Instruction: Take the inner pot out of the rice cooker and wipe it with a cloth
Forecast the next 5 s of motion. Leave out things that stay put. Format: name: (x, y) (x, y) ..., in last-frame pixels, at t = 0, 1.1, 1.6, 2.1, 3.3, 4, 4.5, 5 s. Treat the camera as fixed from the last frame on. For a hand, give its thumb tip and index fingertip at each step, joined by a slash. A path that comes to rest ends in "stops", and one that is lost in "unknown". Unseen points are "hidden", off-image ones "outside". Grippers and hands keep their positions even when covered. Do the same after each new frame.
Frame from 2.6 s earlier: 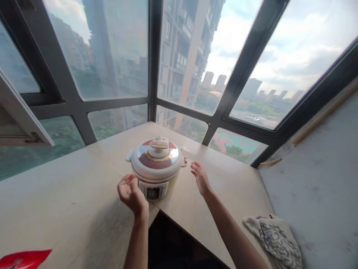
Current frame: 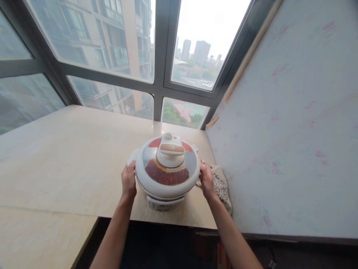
white and gold rice cooker body: (167, 191) (164, 193) (165, 193) (167, 191) (162, 190) (166, 183) stops
white and maroon cooker lid: (168, 162) (166, 166) (166, 166) (166, 166) (165, 164) (198, 120) (192, 136) (193, 141)
left hand: (135, 161)/(138, 165) (135, 161)/(138, 161) (135, 162)/(137, 165) (133, 161)/(131, 152) (134, 160)/(133, 152) (134, 161)/(132, 153) (133, 162)/(130, 155) (133, 164)/(130, 158)
right hand: (199, 164)/(198, 162) (156, 152)/(161, 147) (156, 154)/(162, 149) (157, 152)/(159, 147) (158, 147)/(161, 142) (201, 100)/(197, 103) (192, 124)/(194, 125) (191, 131)/(195, 132)

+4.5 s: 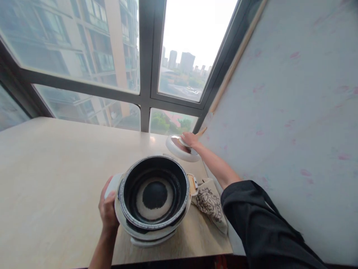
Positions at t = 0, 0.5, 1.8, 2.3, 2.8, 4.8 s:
white and gold rice cooker body: (154, 211) (154, 206) (154, 206) (152, 215) (121, 228) (100, 206)
white and maroon cooker lid: (182, 148) (184, 153) (187, 157) stops
black-lined inner pot: (155, 191) (155, 191) (155, 191) (154, 196) (126, 200) (77, 182)
left hand: (114, 190)/(111, 179) (114, 193)/(111, 183) (114, 194)/(114, 203) (113, 199)/(116, 205) (68, 207)/(78, 208) (17, 205)/(4, 177)
right hand: (181, 136)/(184, 136) (181, 142)/(185, 143) (185, 156)/(185, 154) (192, 182)/(190, 173) (168, 186)/(170, 173) (136, 171)/(139, 154)

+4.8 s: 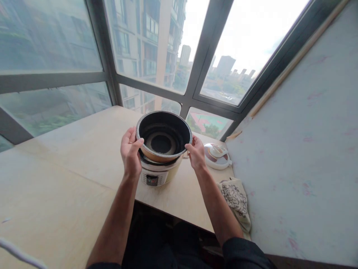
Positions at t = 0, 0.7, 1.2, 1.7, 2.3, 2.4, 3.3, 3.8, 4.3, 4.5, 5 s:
black-lined inner pot: (163, 137) (224, 190) (209, 195) (208, 194) (205, 191) (205, 191) (206, 191) (208, 196) stops
beige patterned cloth: (235, 200) (235, 200) (235, 200) (235, 200) (235, 200) (235, 200) (234, 199) (230, 232) (220, 251) (208, 251) (168, 233)
left hand: (142, 140)/(133, 127) (207, 199)/(196, 176) (195, 200)/(184, 183) (194, 197)/(184, 182) (192, 194)/(182, 179) (192, 194)/(181, 179) (190, 195)/(183, 179) (191, 194)/(185, 178) (185, 217)/(182, 202) (200, 252)/(196, 228) (172, 236)/(167, 221)
right hand: (188, 144)/(190, 134) (250, 209)/(252, 198) (230, 211)/(232, 201) (227, 207)/(230, 198) (236, 202)/(236, 196) (238, 202)/(241, 197) (222, 202)/(226, 199) (225, 234)/(232, 229) (220, 260)/(228, 247) (204, 262)/(214, 243) outside/(179, 236)

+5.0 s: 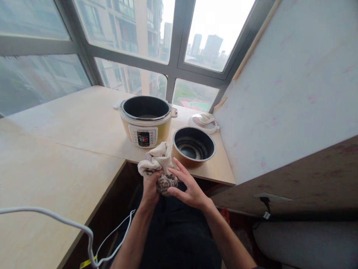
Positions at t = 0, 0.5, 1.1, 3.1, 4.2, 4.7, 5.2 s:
beige patterned cloth: (159, 168) (158, 154) (168, 156) stops
left hand: (163, 169)/(158, 164) (163, 157)/(158, 154) (171, 155)/(167, 153) stops
right hand: (170, 190)/(169, 168) (205, 152)/(213, 146) (210, 156)/(209, 144) (210, 159)/(210, 154) (213, 158)/(213, 151) stops

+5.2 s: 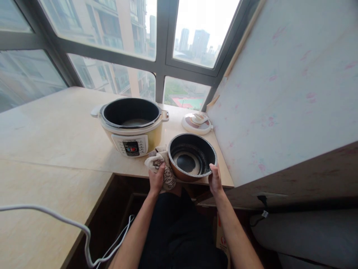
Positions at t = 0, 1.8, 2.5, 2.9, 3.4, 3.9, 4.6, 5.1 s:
black-lined inner pot: (192, 157) (192, 158) (192, 157) (192, 152) (191, 151) (191, 151) (196, 149) (197, 150)
beige patterned cloth: (162, 167) (161, 167) (160, 168) (163, 168) (164, 166) (166, 165) (168, 158) (168, 159)
left hand: (164, 162)/(161, 161) (164, 164)/(161, 165) (162, 164)/(160, 163) (165, 162)/(163, 161) (166, 160)/(164, 159) (170, 159)/(167, 156) (169, 150)/(168, 148) (168, 150)/(168, 148)
right hand: (210, 163)/(209, 155) (211, 164)/(209, 155) (210, 161)/(206, 155) (210, 148)/(206, 148) (201, 161)/(206, 151) (207, 161)/(206, 153) (212, 151)/(208, 145) (211, 138)/(205, 141)

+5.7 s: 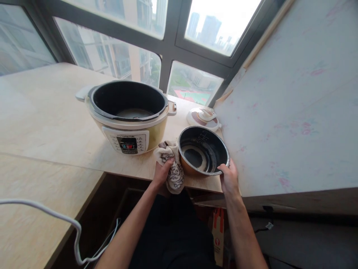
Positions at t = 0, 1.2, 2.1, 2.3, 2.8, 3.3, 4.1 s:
black-lined inner pot: (203, 152) (205, 155) (206, 161) (205, 163) (204, 163) (204, 164) hidden
beige patterned cloth: (171, 164) (171, 165) (169, 160) (168, 162) (166, 164) (175, 186) (169, 168)
left hand: (173, 158)/(170, 154) (173, 160)/(170, 157) (173, 154)/(172, 149) (171, 154)/(171, 150) (169, 155)/(169, 151) (180, 180)/(173, 177) (172, 155)/(167, 153)
right hand: (217, 166)/(220, 158) (221, 162)/(222, 153) (225, 169)/(222, 152) (225, 168)/(221, 152) (225, 164)/(222, 163) (228, 161)/(221, 158) unknown

